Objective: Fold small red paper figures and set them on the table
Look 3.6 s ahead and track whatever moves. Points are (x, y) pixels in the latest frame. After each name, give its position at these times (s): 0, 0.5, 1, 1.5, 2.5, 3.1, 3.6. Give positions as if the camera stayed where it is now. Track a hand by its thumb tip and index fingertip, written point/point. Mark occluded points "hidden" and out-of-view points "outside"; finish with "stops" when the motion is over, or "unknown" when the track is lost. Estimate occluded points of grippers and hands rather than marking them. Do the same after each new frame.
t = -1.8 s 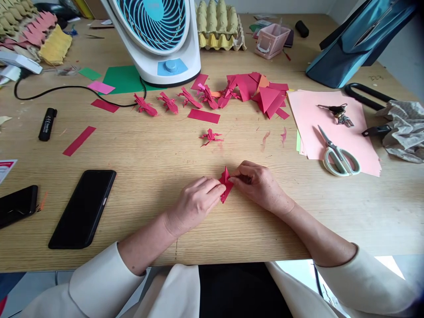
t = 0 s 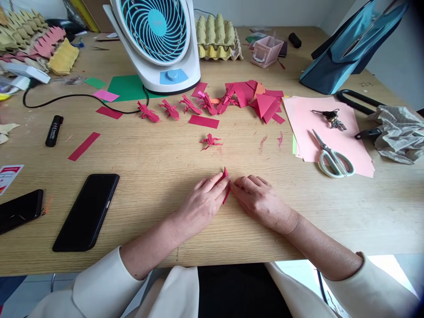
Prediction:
left hand: (221, 199)/(230, 186) (221, 196)/(229, 187) (218, 195)/(229, 185) (219, 185)/(220, 188) (215, 190)/(224, 184) (212, 195)/(224, 184) (214, 197)/(227, 185)

